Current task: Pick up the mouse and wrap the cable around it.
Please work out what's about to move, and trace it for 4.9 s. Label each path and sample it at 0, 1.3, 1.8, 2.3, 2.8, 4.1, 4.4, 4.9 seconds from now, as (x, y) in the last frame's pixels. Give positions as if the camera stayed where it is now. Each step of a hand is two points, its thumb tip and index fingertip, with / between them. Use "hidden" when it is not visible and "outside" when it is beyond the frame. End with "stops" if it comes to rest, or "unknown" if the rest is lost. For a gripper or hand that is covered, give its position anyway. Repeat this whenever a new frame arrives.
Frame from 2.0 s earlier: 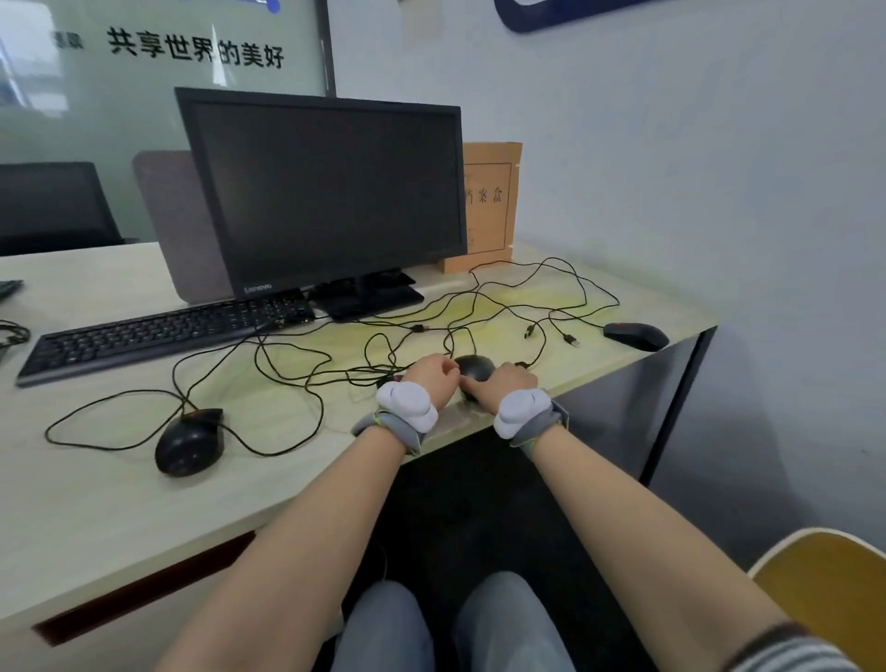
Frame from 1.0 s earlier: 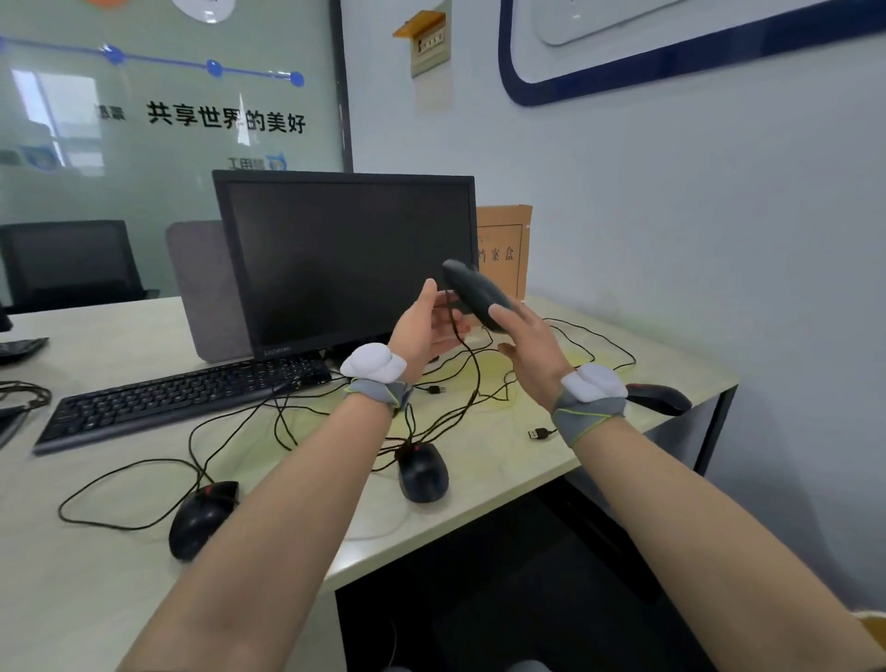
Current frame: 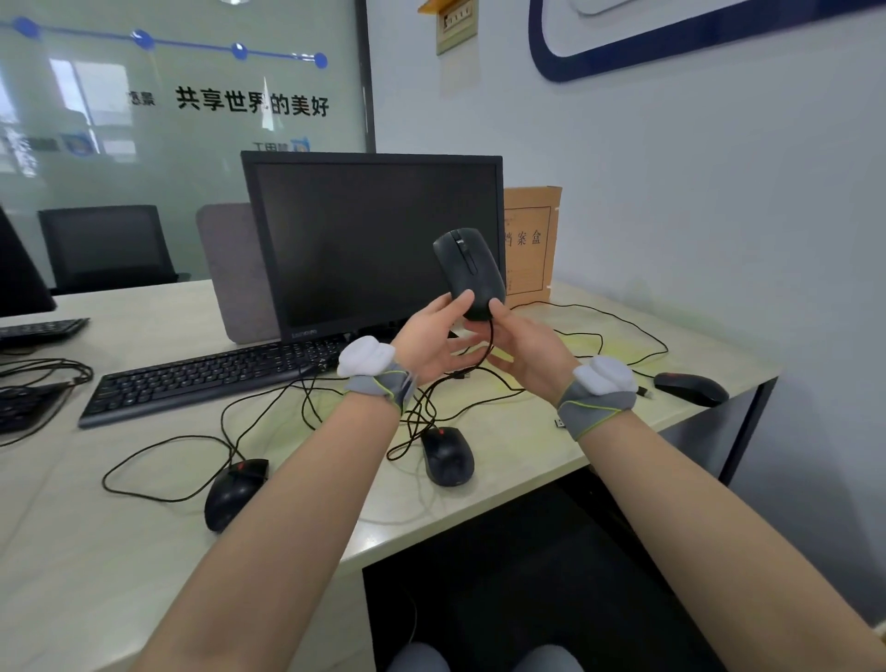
black wired mouse: (471, 272) (529, 273) (510, 285) (481, 375) (488, 299) (491, 326) (504, 273) (480, 265)
left hand: (475, 294)/(484, 298) (409, 353)/(409, 363) (397, 337)/(393, 354) (451, 311)/(453, 325) (465, 344)/(463, 367) (475, 366)/(472, 380) (469, 337)/(484, 363) (473, 328)/(481, 354)
right hand: (487, 301)/(470, 312) (556, 285)/(524, 304) (538, 301)/(509, 313) (491, 366)/(511, 379) (517, 295)/(506, 315) (498, 310)/(512, 306) (539, 265)/(525, 282) (517, 269)/(484, 278)

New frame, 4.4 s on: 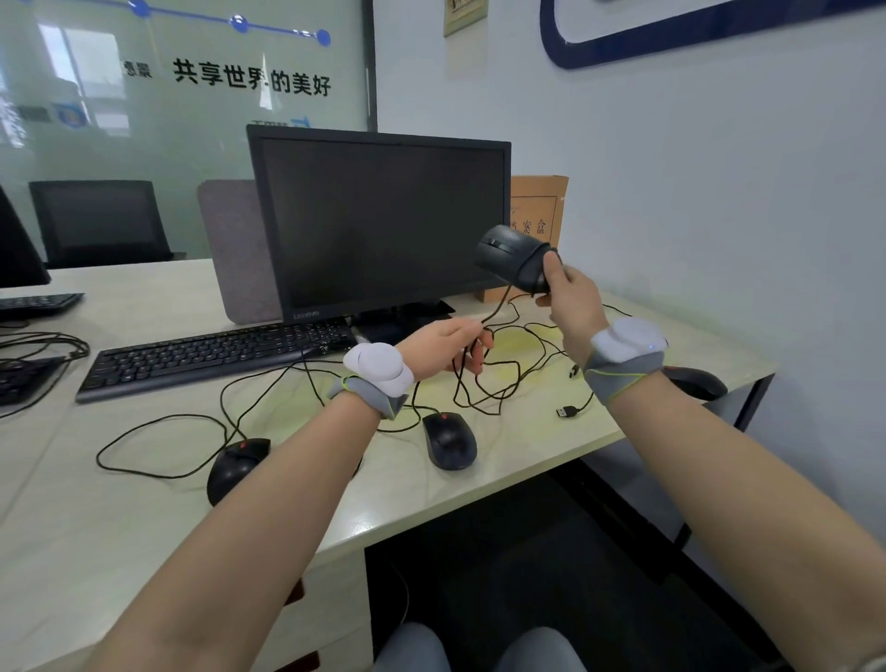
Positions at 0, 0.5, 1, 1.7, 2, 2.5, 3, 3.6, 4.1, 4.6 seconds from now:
black wired mouse: (516, 258) (493, 249) (502, 237) (489, 262) (501, 288) (492, 283) (495, 281) (498, 259) (506, 264) (478, 397)
left hand: (478, 322)/(491, 348) (482, 313)/(489, 339) (477, 312)/(450, 312) (487, 335)/(479, 349) (408, 320)/(427, 360) (456, 320)/(451, 247) (436, 296)/(451, 295) (513, 310)/(486, 303) (493, 315)/(503, 341) (454, 377)/(467, 381)
right hand: (551, 252)/(535, 269) (529, 254)/(495, 263) (546, 237)/(509, 253) (523, 267)/(503, 279) (527, 287)/(515, 297) (515, 281)/(507, 293) (521, 281)/(513, 292) (516, 272)/(508, 275) (548, 258)/(528, 276) (492, 336)/(506, 366)

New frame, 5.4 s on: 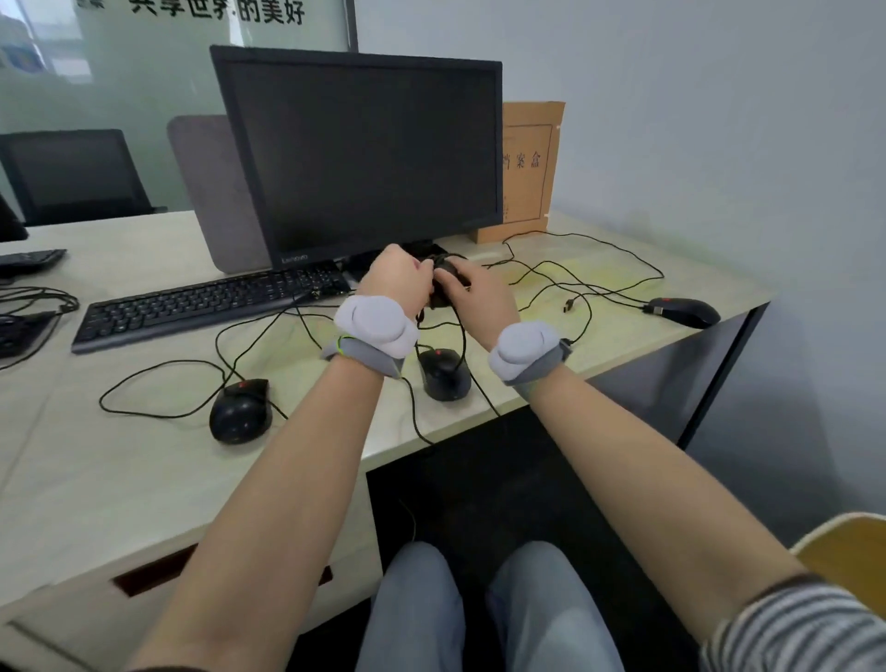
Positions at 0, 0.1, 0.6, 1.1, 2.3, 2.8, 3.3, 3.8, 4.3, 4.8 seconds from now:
black wired mouse: (442, 278) (439, 289) (454, 270) (503, 214) (521, 276) (533, 219) (474, 290) (486, 222) (467, 296) (483, 217)
left hand: (422, 263)/(423, 289) (424, 279)/(428, 306) (465, 321)/(454, 338) (456, 321)/(469, 342) (415, 234)/(452, 246) (442, 293)/(453, 310) (450, 249)/(457, 276) (485, 304)/(488, 340) (444, 260)/(452, 276) (482, 261)/(491, 296)
right hand: (438, 270)/(435, 280) (433, 279)/(428, 290) (492, 274)/(480, 274) (549, 223)/(520, 232) (561, 247)/(550, 276) (536, 222)/(533, 225) (493, 252)/(492, 264) (513, 214)/(508, 235) (474, 252)/(483, 281) (521, 225)/(515, 237)

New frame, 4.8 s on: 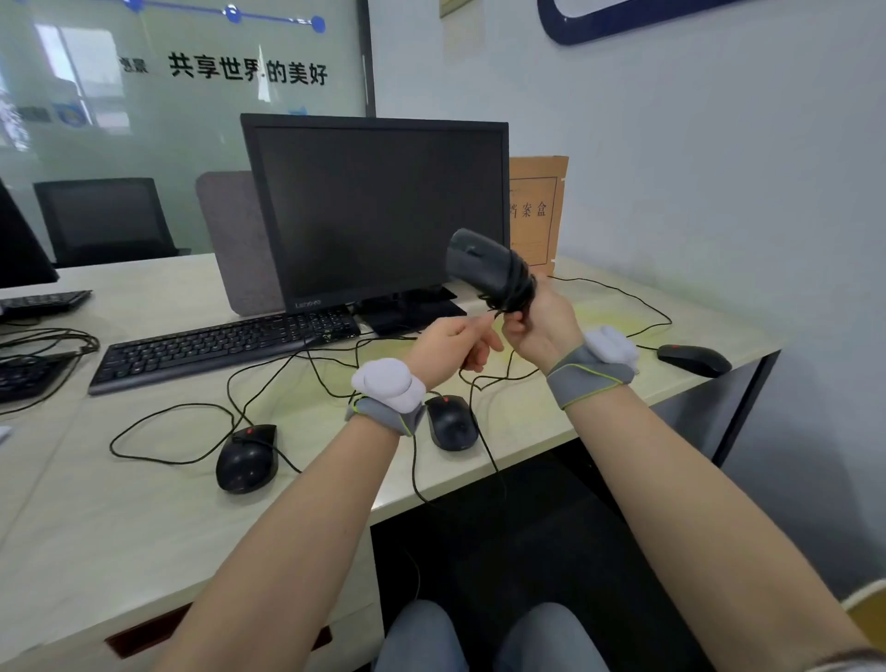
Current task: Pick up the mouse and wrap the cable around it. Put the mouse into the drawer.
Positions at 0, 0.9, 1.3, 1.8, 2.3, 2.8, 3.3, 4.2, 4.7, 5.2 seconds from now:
black wired mouse: (490, 270) (493, 309) (495, 285) (526, 242) (506, 357) (520, 252) (513, 343) (364, 357) (289, 387) (182, 442)
left hand: (489, 314)/(498, 348) (469, 275)/(476, 268) (467, 272)/(479, 242) (501, 315)/(520, 336) (473, 311)/(479, 321) (530, 306)/(534, 335) (474, 293)/(476, 317) (382, 372)/(401, 383) (297, 400)/(327, 396) (189, 445)/(224, 450)
right hand: (527, 278)/(521, 290) (523, 274)/(521, 292) (507, 284)/(497, 283) (563, 247)/(541, 260) (507, 309)/(512, 336) (562, 254)/(537, 262) (523, 290)/(517, 314) (416, 370)/(384, 385) (337, 403)/(330, 423) (253, 522)/(229, 603)

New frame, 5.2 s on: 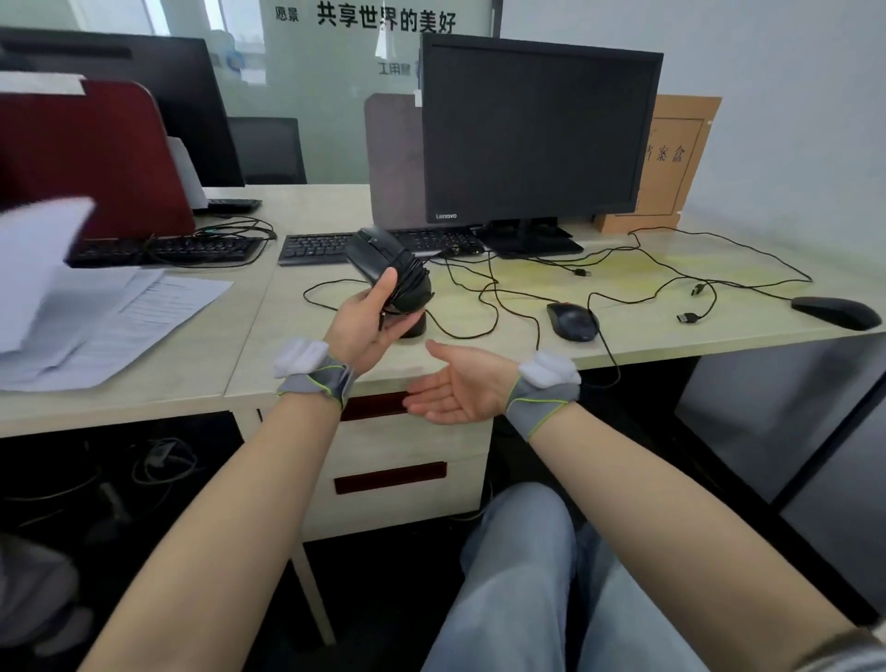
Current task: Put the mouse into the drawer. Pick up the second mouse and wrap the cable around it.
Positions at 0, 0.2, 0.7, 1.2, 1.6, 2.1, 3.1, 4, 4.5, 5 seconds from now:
black wired mouse: (389, 269) (377, 292) (368, 315) (388, 341) (427, 383) (414, 444) (414, 449) hidden hidden hidden
black mouse with red wheel: (572, 321) (572, 321) (572, 321) (572, 321) (572, 321) (572, 321) (572, 321) (580, 321) (584, 321) (596, 303)
drawer with red handle: (371, 407) (374, 405) (378, 424) (390, 426) (409, 490) (423, 550) stops
left hand: (394, 271)/(414, 283) (383, 296)/(402, 306) (376, 317)/(391, 337) (388, 340)/(404, 357) (426, 381)/(438, 410) (420, 433)/(422, 464) (408, 440)/(395, 454) (510, 308)/(513, 319) (567, 313)/(564, 313) (570, 296)/(572, 288)
right hand: (428, 340)/(405, 393) (410, 362)/(402, 405) (420, 408)/(396, 422) (404, 421)/(418, 415) (427, 519)/(432, 508) (447, 426)/(461, 439) (403, 457)/(436, 424) (535, 310)/(531, 323) (588, 304)/(597, 328) (599, 299)/(600, 304)

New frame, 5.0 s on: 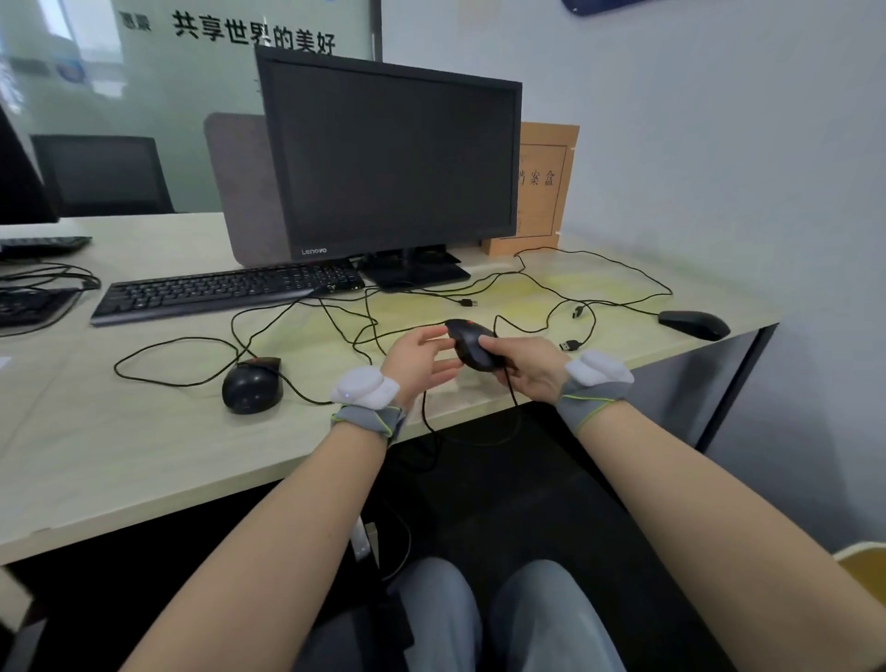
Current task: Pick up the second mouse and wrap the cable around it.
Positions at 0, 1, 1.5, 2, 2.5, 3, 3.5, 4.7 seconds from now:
black mouse with red wheel: (475, 345) (459, 353) (462, 346) (489, 283) (494, 276) (432, 238) (375, 269) (412, 304)
left hand: (443, 343)/(446, 331) (458, 341)/(449, 342) (460, 341)/(450, 334) (432, 279)/(433, 270) (477, 295)/(480, 304) (422, 261)/(431, 271) (361, 291)/(356, 286) (402, 293)/(391, 284)
right hand: (475, 343)/(477, 347) (493, 366)/(494, 356) (476, 337)/(480, 334) (508, 283)/(491, 278) (505, 283)/(500, 285) (443, 359)/(441, 361) (443, 276)/(438, 275) (446, 300)/(431, 306)

